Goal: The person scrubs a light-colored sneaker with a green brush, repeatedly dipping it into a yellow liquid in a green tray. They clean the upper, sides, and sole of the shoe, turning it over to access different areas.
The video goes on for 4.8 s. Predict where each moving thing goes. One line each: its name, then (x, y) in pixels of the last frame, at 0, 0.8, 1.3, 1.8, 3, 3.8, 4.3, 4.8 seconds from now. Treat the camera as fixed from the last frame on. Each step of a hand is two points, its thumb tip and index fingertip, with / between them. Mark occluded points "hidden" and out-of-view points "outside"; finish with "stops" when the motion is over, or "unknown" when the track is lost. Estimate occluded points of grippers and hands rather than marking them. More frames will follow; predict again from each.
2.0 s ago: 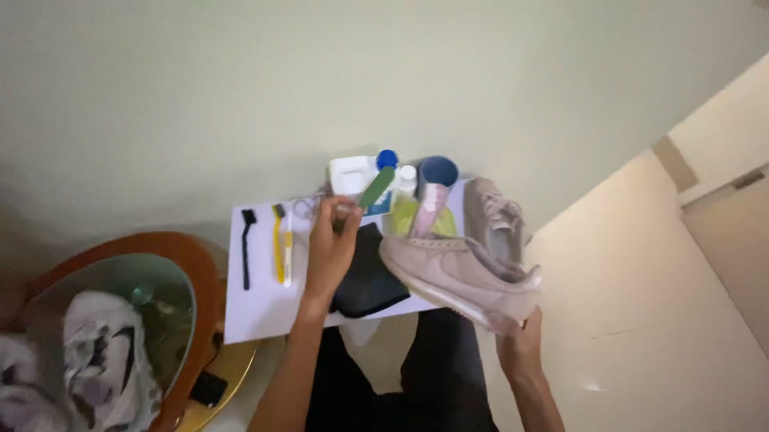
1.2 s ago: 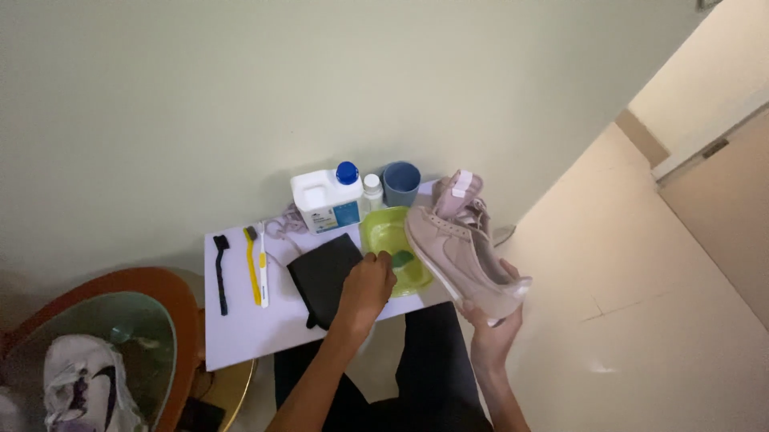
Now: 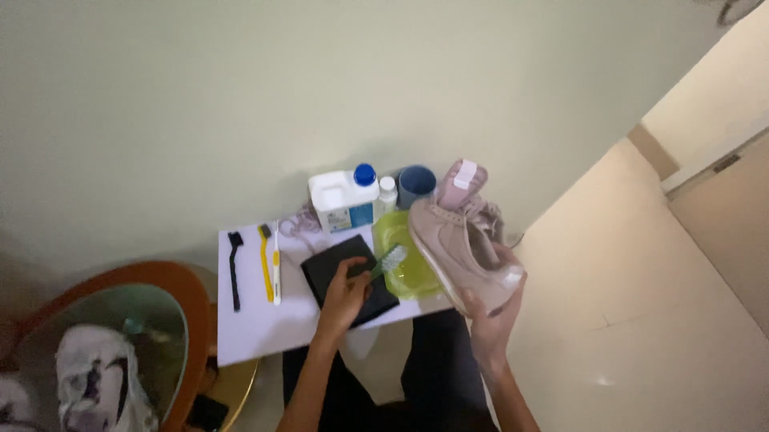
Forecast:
pale pink sneaker: (465, 254) (361, 260) (363, 253) (370, 238) (373, 238) (371, 258) (365, 267) (358, 253)
green brush: (381, 266) (304, 265) (301, 252) (350, 257) (365, 260) (321, 259) (356, 261) (372, 268)
left hand: (366, 272)/(369, 264) (290, 268)/(295, 280) (292, 247)/(282, 263) (340, 250)/(326, 262) (360, 252)/(340, 260) (318, 250)/(303, 263) (350, 250)/(329, 260) (369, 256)/(351, 261)
right hand: (466, 293)/(496, 251) (344, 288)/(362, 261) (347, 276)/(366, 253) (346, 272)/(365, 247) (347, 278)/(368, 257) (350, 284)/(366, 256) (350, 284)/(370, 259) (347, 296)/(371, 257)

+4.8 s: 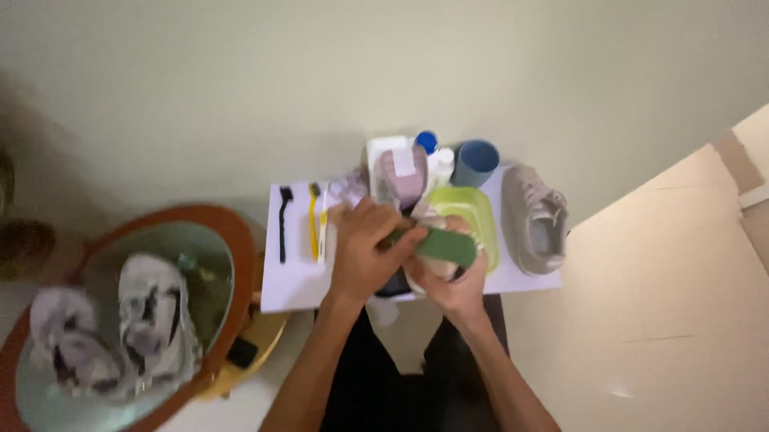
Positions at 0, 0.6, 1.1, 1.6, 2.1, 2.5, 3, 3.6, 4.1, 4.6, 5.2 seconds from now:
pale pink sneaker: (421, 226) (428, 245) (425, 240) (428, 249) (420, 254) (420, 247) (438, 232) (454, 232) (409, 252) (404, 257) (406, 258)
green brush: (433, 244) (443, 238) (417, 241) (400, 232) (405, 237) (385, 241) (400, 240) (380, 234) (367, 229) (379, 244) (349, 217)
left hand: (431, 231)/(410, 233) (433, 226)/(418, 230) (410, 226)/(393, 238) (393, 217)/(377, 236) (402, 224)/(385, 231) (380, 231)/(358, 243) (393, 225)/(369, 241) (376, 219)/(352, 235) (350, 209)/(348, 245) (382, 224)/(351, 234) (349, 191)/(313, 207)
right hand: (404, 268)/(433, 232) (411, 258)/(429, 231) (415, 264)/(432, 229) (424, 266)/(443, 228) (413, 272)/(430, 242) (392, 277)/(415, 248) (401, 268)/(421, 244) (390, 268)/(419, 244) (418, 268)/(424, 222) (373, 301)/(434, 171) (385, 303)/(435, 179)

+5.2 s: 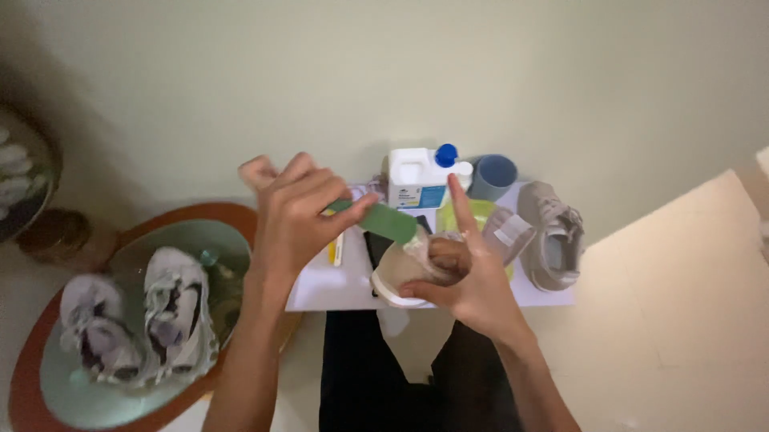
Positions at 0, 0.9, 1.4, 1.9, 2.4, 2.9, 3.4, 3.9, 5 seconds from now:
green brush: (376, 218) (433, 266) (432, 258) (441, 264) (446, 265) (450, 268) (443, 259) (433, 257) (454, 280)
left hand: (378, 194)/(344, 208) (443, 239)/(408, 250) (428, 230)/(397, 240) (438, 238)/(409, 248) (440, 238)/(412, 246) (446, 234)/(417, 242) (432, 227)/(415, 244) (422, 231)/(407, 242) (441, 238)/(416, 259)
right hand: (404, 303)/(458, 188) (406, 300)/(462, 177) (414, 292)/(471, 182) (427, 296)/(479, 187) (436, 301)/(487, 190) (442, 303)/(491, 190) (433, 298)/(483, 189) (445, 304)/(489, 192) (429, 301)/(464, 197)

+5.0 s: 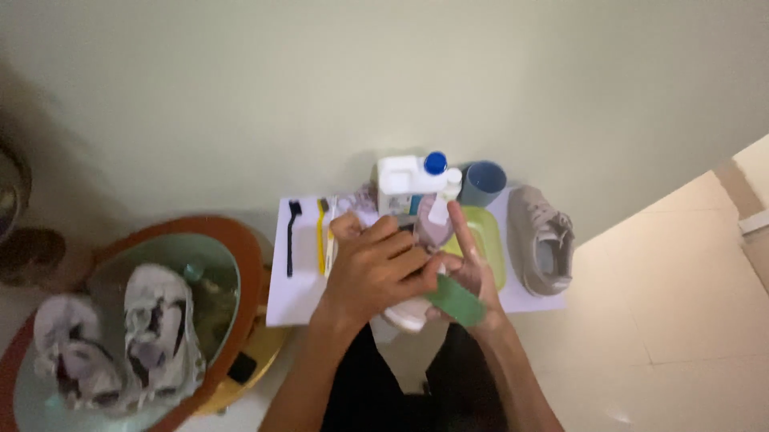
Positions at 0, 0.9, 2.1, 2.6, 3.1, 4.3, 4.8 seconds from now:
pale pink sneaker: (421, 286) (418, 280) (413, 271) (404, 277) (405, 278) (444, 272) (441, 273)
green brush: (448, 295) (390, 251) (405, 254) (384, 266) (356, 264) (335, 262) (327, 266)
left hand: (434, 251)/(409, 273) (383, 208)/(363, 233) (398, 224)/(372, 234) (374, 228)/(358, 241) (372, 234)/(346, 244) (348, 278)/(334, 263) (347, 284)/(326, 264)
right hand: (423, 317)/(456, 208) (408, 323)/(458, 202) (416, 329)/(452, 216) (403, 315)/(444, 213) (404, 309)/(448, 212) (460, 305)/(515, 199) (454, 305)/(512, 197)

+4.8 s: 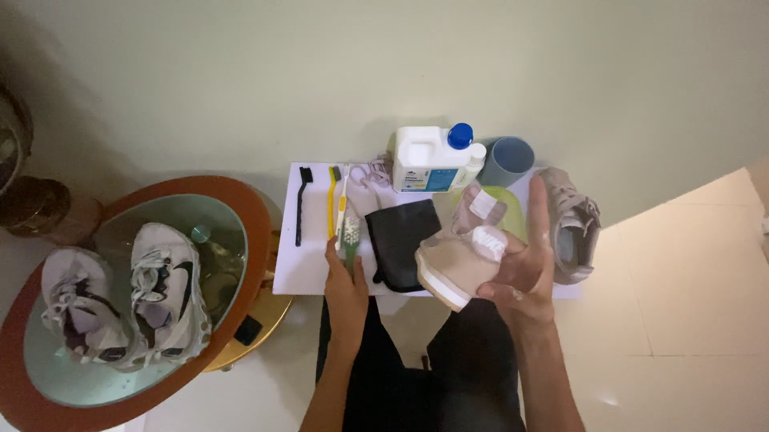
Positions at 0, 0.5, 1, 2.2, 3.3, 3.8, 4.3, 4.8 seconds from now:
pale pink sneaker: (463, 256) (458, 261) (466, 261) (471, 226) (489, 247) (494, 250) (437, 246) (374, 241)
dark gray and yellow cloth: (399, 242) (400, 241) (452, 236) (438, 258) (410, 243) (406, 248) (376, 236) (418, 239)
left hand: (357, 258)/(336, 237) (391, 255)/(367, 240) (397, 226)/(401, 200) (459, 276)/(480, 253) (390, 240)/(370, 207) (396, 244)/(382, 212) (420, 227)/(402, 206) (369, 253)/(347, 204)
right hand: (475, 292)/(548, 178) (483, 297)/(534, 184) (488, 303)/(524, 182) (454, 313)/(473, 203) (501, 288)/(577, 156) (517, 293)/(579, 154) (440, 317)/(421, 247) (407, 242)/(446, 215)

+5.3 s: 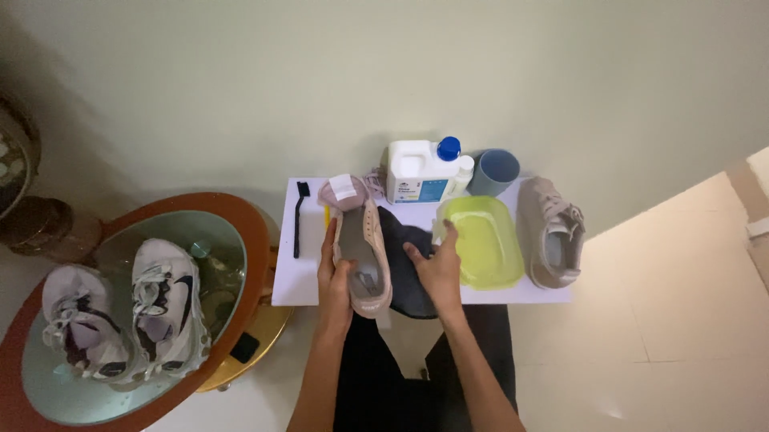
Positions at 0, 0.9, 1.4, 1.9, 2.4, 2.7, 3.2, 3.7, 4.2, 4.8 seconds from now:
pale pink sneaker: (362, 250) (342, 251) (367, 250) (365, 251) (387, 250) (417, 249) (462, 237) (479, 235) (483, 236) (413, 244)
dark gray and yellow cloth: (406, 264) (408, 263) (418, 255) (410, 252) (424, 262) (384, 241) stops
left hand: (356, 263)/(334, 219) (337, 262)/(311, 222) (364, 268)/(341, 214) (357, 266)/(336, 215) (370, 258)/(378, 248) (396, 249)/(407, 239) (453, 252)/(433, 229) (469, 259)/(464, 254) (365, 250)/(350, 235) (346, 263)/(337, 236)
right hand: (407, 245)/(446, 220) (412, 268)/(399, 232) (410, 231)/(414, 220) (416, 221)/(422, 210) (416, 234)/(409, 222) (448, 221)/(433, 221) (477, 230)/(481, 214) (483, 241)/(491, 216) (504, 224)/(507, 207) (425, 235)/(436, 210)

